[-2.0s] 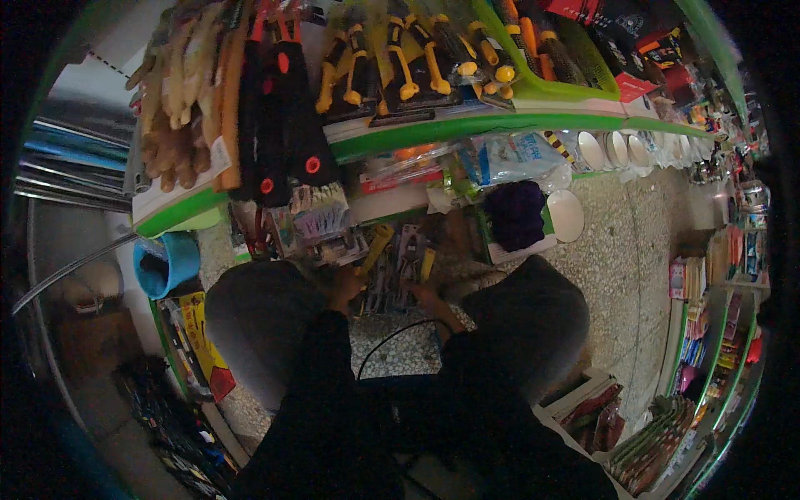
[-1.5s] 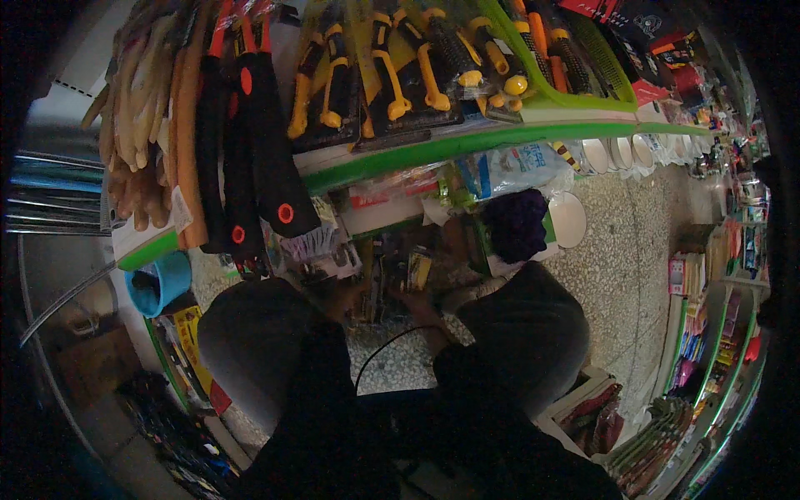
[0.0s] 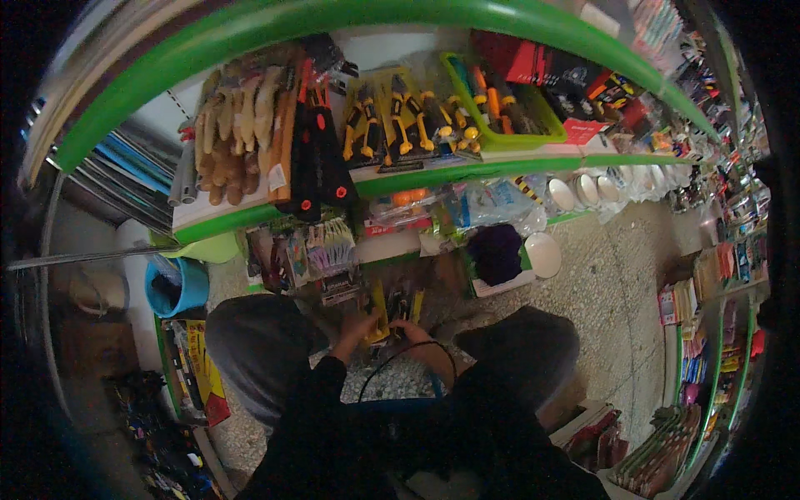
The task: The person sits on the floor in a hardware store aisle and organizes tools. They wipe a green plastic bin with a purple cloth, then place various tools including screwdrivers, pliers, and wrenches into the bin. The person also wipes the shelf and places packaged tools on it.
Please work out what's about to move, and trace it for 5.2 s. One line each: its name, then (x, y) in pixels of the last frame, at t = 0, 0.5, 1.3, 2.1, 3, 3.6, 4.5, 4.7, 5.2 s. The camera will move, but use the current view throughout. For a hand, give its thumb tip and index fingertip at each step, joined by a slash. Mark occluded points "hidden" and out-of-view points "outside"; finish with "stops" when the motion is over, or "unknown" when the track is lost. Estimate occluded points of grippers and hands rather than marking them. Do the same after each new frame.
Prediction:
stack of packaged pliers: (392, 310) (408, 328) (401, 98) (409, 102) (395, 90) (382, 87) (388, 88) (387, 85) (387, 105)
left hand: (379, 319)/(371, 325) (412, 348)/(383, 322) (400, 85)/(389, 96) (421, 111)/(384, 105) (401, 152)/(369, 93) (385, 159)/(372, 99) (381, 160)/(371, 103) (375, 158)/(361, 103) (378, 202)/(364, 171)
right hand: (387, 337)/(387, 325) (418, 360)/(418, 356) (448, 95)/(457, 87) (436, 97)/(441, 74) (411, 125)/(410, 95) (401, 153)/(413, 94) (424, 143)/(418, 117) (408, 126)/(392, 92) (410, 183)/(408, 151)

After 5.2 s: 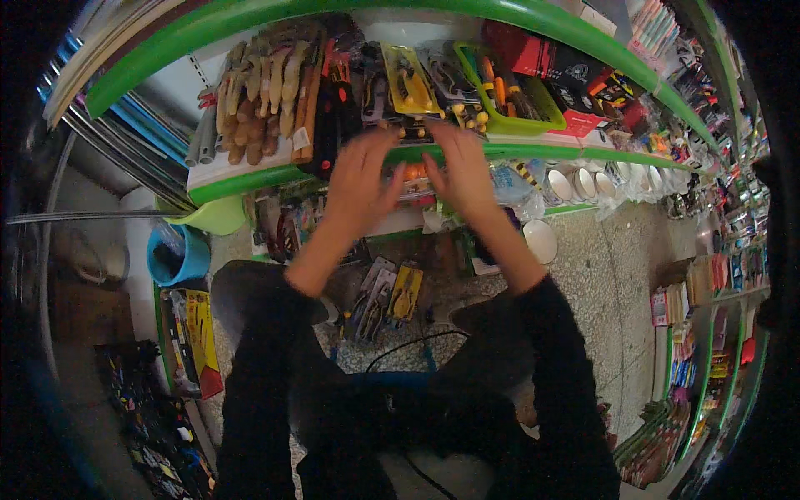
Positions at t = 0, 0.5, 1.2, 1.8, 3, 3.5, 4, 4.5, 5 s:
pliers in yellow packaging: (405, 294) (408, 296) (391, 304) (390, 303) (475, 65) (449, 69) (482, 67) (492, 76) (447, 69)
pliers in grey packaging: (374, 299) (381, 288) (367, 298) (372, 315) (414, 91) (406, 100) (424, 94) (426, 89) (412, 98)
left hand: (402, 169)/(393, 140) (381, 313)/(372, 302) (362, 316)/(368, 321) (377, 310)/(374, 311) (422, 61)/(405, 65) (419, 76)/(397, 59) (423, 84)/(404, 61) (434, 87)/(420, 67) (427, 76)/(415, 62)
right hand: (430, 156)/(432, 128) (411, 304)/(411, 302) (388, 316)/(387, 318) (398, 329)/(399, 323) (480, 71)/(471, 69) (450, 60)/(456, 52) (482, 62)/(482, 58) (497, 82)/(499, 83) (458, 76)/(473, 76)

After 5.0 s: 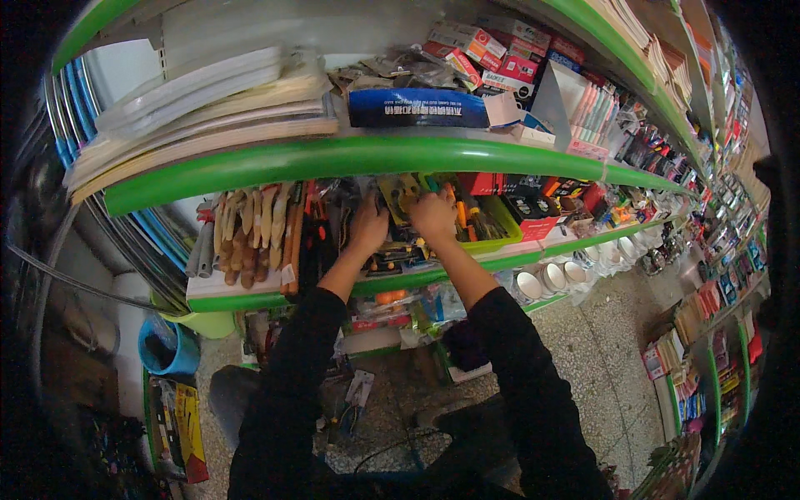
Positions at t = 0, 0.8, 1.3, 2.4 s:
pliers in grey packaging: (379, 217) (348, 207) stops
left hand: (386, 206)/(375, 192) (347, 410)/(339, 403) (341, 434)/(338, 436) (339, 413)/(341, 415)
right hand: (413, 203)/(426, 199) (369, 392)/(372, 390) (340, 432)/(341, 430) (352, 432)/(350, 424)

